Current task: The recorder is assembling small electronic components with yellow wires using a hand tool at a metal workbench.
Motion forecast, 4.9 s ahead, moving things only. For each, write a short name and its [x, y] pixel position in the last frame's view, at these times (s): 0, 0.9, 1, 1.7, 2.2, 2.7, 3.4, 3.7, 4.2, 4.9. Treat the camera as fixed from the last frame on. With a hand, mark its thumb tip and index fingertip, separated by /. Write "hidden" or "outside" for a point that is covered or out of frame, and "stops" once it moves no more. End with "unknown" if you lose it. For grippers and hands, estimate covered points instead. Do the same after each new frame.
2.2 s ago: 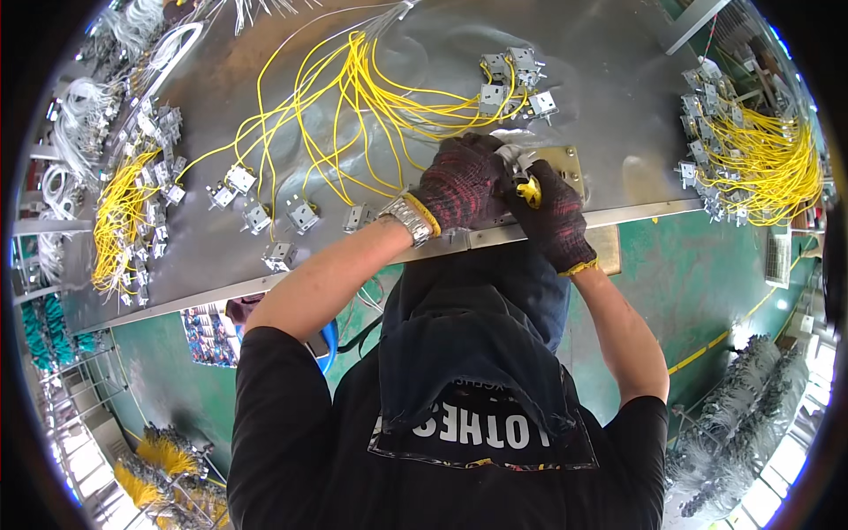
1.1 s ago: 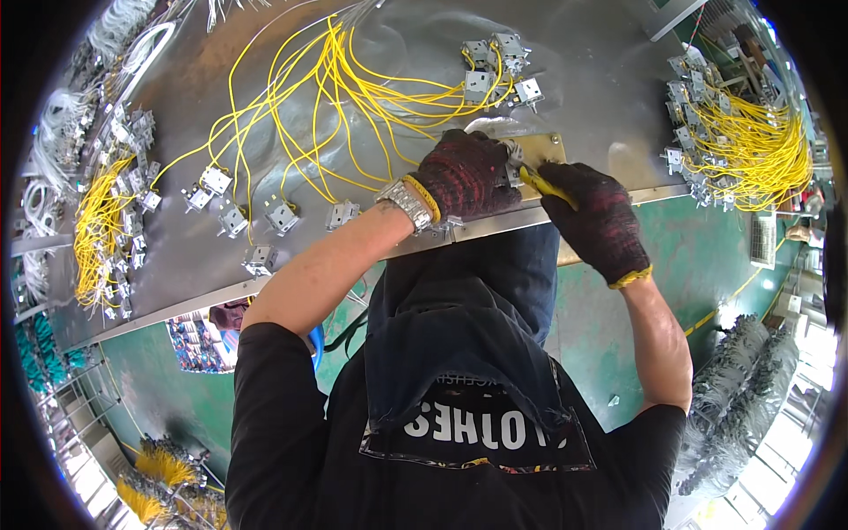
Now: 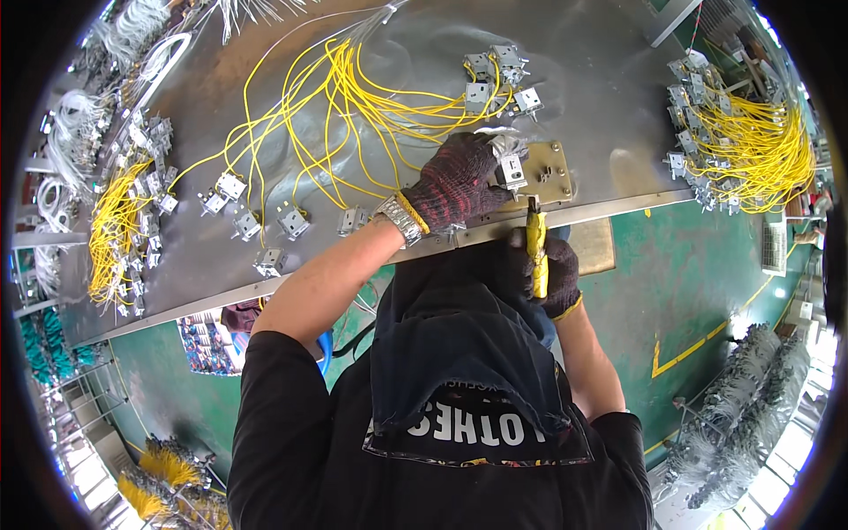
yellow-handled hand tool: [535, 238] [535, 228] [536, 229] [563, 83] [515, 124] [529, 170] [537, 185] [562, 195] [551, 204] [550, 194]
left hand: [508, 193]/[515, 146] [502, 186]/[505, 149] [499, 187]/[501, 150] [456, 234]/[426, 219] [448, 205]/[436, 171] [471, 215]/[483, 166] [513, 211]/[499, 170] [520, 211]/[510, 166] [520, 211]/[510, 177] [522, 208]/[502, 174]
right hand: [552, 241]/[515, 236] [536, 249]/[529, 233] [535, 247]/[533, 227] [538, 107]/[541, 79] [498, 144]/[490, 121] [511, 184]/[524, 163] [525, 199]/[530, 185] [569, 215]/[562, 184] [563, 223]/[561, 192] [559, 209]/[559, 181]

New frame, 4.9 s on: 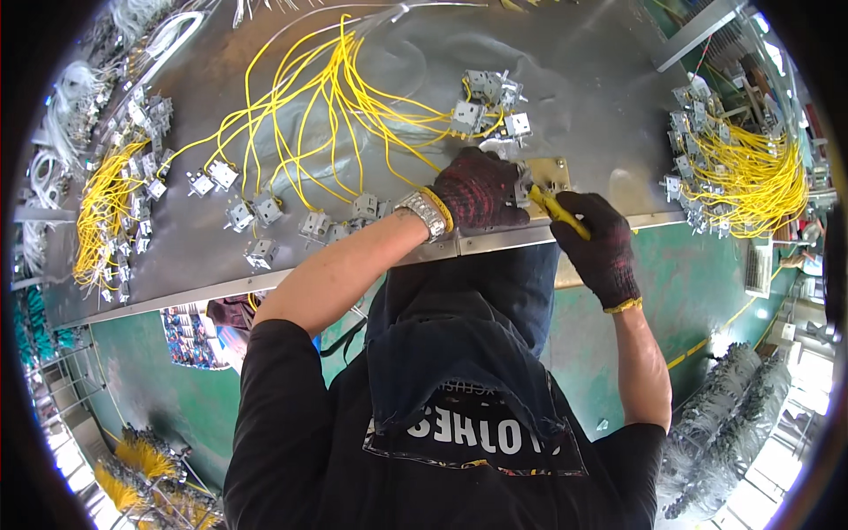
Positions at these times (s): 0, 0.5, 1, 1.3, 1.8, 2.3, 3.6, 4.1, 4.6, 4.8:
yellow-handled hand tool: [554, 208] [556, 207] [509, 133] [523, 154] [526, 186] [528, 189] [562, 205] [551, 206] [548, 199] [556, 200]
left hand: [524, 220]/[505, 184] [477, 248]/[457, 227] [471, 200]/[450, 162] [472, 198]/[452, 158] [480, 216]/[491, 170] [487, 222]/[498, 167] [520, 218]/[511, 171] stops
right hand: [561, 224]/[564, 197] [542, 227]/[533, 209] [495, 155]/[491, 154] [502, 168]/[497, 163] [510, 199]/[519, 176] [510, 201]/[520, 175] [558, 233]/[556, 193] [561, 222]/[558, 192] [557, 214]/[555, 189] [556, 222]/[560, 191]

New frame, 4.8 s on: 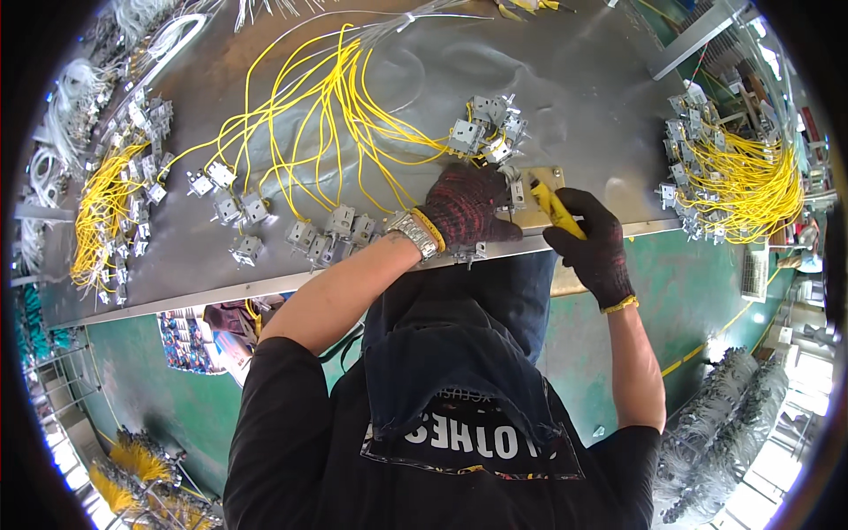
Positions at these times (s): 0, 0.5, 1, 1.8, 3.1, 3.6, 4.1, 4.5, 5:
yellow-handled hand tool: [554, 208] [532, 256] [528, 253] [551, 192] [531, 197] [519, 211] [554, 222] [545, 223] [541, 212]
left hand: [514, 231]/[506, 182] [505, 204]/[505, 168] [499, 203]/[499, 168] [479, 248]/[461, 208] [487, 219]/[495, 177] [496, 235]/[487, 183] [509, 226]/[508, 184] [514, 226]/[509, 186] [518, 224]/[510, 181]
right hand: [554, 230]/[558, 200] [544, 259]/[513, 255] [542, 250]/[510, 253] [525, 199]/[529, 179] [512, 207]/[527, 184] [501, 226]/[513, 196] [564, 244]/[558, 207] [562, 247]/[555, 212] [559, 237]/[551, 203]

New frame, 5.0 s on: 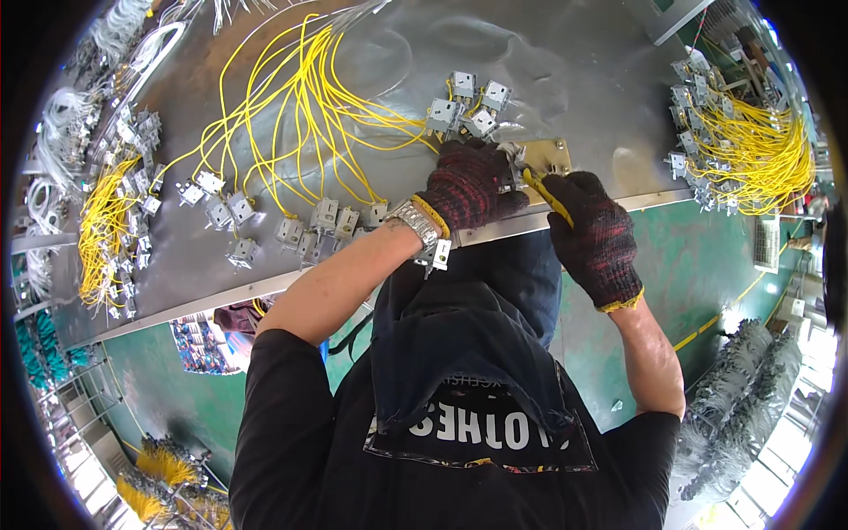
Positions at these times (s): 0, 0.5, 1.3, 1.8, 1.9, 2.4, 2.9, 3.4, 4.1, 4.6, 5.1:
yellow-handled hand tool: [542, 191] [553, 204] [529, 247] [529, 242] [531, 242] [463, 140] [430, 116] [445, 160] [503, 159] [510, 182] [525, 177]
left hand: [520, 204]/[509, 159] [506, 211]/[510, 160] [511, 201]/[514, 151] [502, 193]/[513, 160] [501, 193]/[512, 157] [492, 268]/[472, 218] [450, 272]/[421, 242] [486, 255]/[458, 228] [460, 193]/[437, 164] [466, 203]/[442, 180] [478, 198]/[470, 168]
right hand: [563, 216]/[552, 180] [548, 237]/[545, 194] [515, 267]/[507, 260] [523, 269]/[509, 259] [526, 269]/[511, 263] [463, 154]/[456, 126] [453, 124]/[447, 110] [470, 163]/[471, 141] [477, 183]/[483, 149] [477, 202]/[483, 174] [493, 194]/[503, 162]

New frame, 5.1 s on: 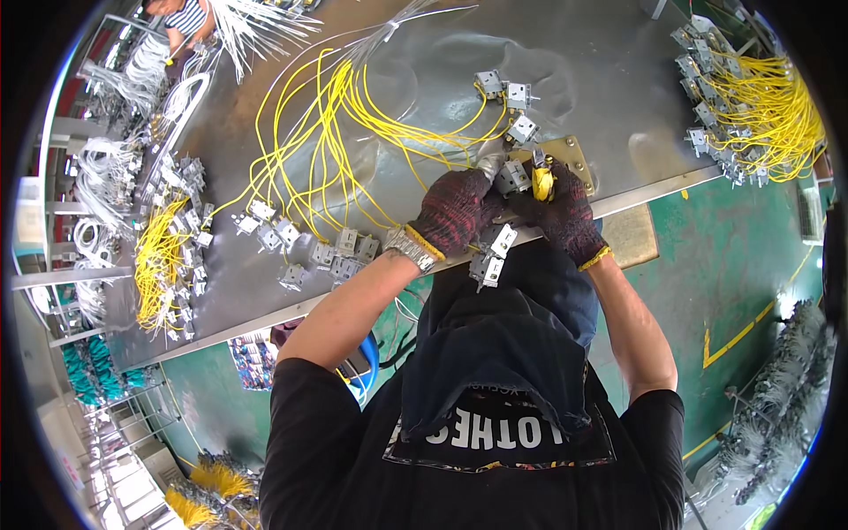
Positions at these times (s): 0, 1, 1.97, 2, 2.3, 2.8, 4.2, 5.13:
yellow-handled hand tool: [542, 179] [579, 160] [557, 131] [553, 129] [540, 131] [551, 145] [580, 225] [573, 236]
bundle of yellow wires with metal components: [339, 119] [333, 131] [323, 102] [327, 92] [350, 80] [298, 116] [290, 134] [271, 152]
left hand: [502, 206]/[490, 178] [370, 119]/[308, 84] [325, 115]/[320, 108] [324, 112]/[319, 107] [312, 125]/[304, 104] [271, 157]/[260, 132] [260, 172]/[235, 141] [249, 179]/[228, 150]
right hand: [513, 200]/[519, 168] [568, 170]/[585, 134] [545, 147]/[549, 119] [541, 144]/[543, 116] [527, 149]/[520, 117] [533, 164]/[534, 118] [550, 250]/[551, 203] [540, 263]/[546, 231]

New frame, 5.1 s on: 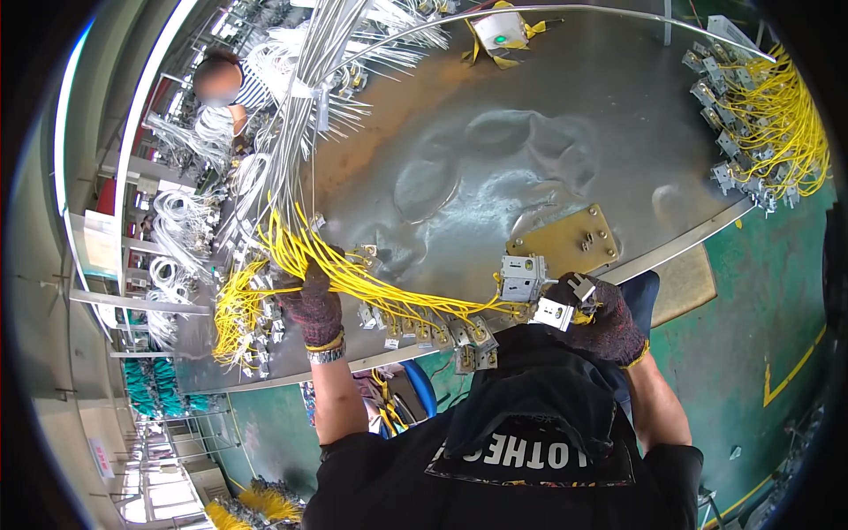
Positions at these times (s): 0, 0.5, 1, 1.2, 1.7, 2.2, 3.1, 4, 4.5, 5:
yellow-handled hand tool: [583, 307] [591, 272] [606, 242] [709, 203] hidden [705, 130] hidden hidden hidden hidden
bundle of yellow wires with metal components: [325, 268] [110, 421] [189, 306] [240, 307] [225, 305] stops
bundle of yellow wires with metal components: hidden hidden hidden hidden [774, 85] [652, 88] [628, 114] [692, 86] [698, 86] [727, 78]
large bunch of yellow wires with metal components: [771, 122] [771, 122] [771, 122] [771, 122] [771, 122] [771, 122] hidden [795, 113] [776, 117] [778, 113]
left hand: [315, 269]/[297, 245] [300, 256]/[290, 240] [182, 302]/[159, 304] [263, 284]/[234, 287] [412, 177]/[378, 151] [674, 124]/[667, 104] [620, 83]/[625, 63] [719, 71]/[706, 57] [724, 70]/[707, 41] [755, 65]/[747, 45]
right hand: [553, 334]/[557, 305] [570, 286]/[570, 258] [591, 254]/[597, 228] [692, 212]/[700, 187] unknown

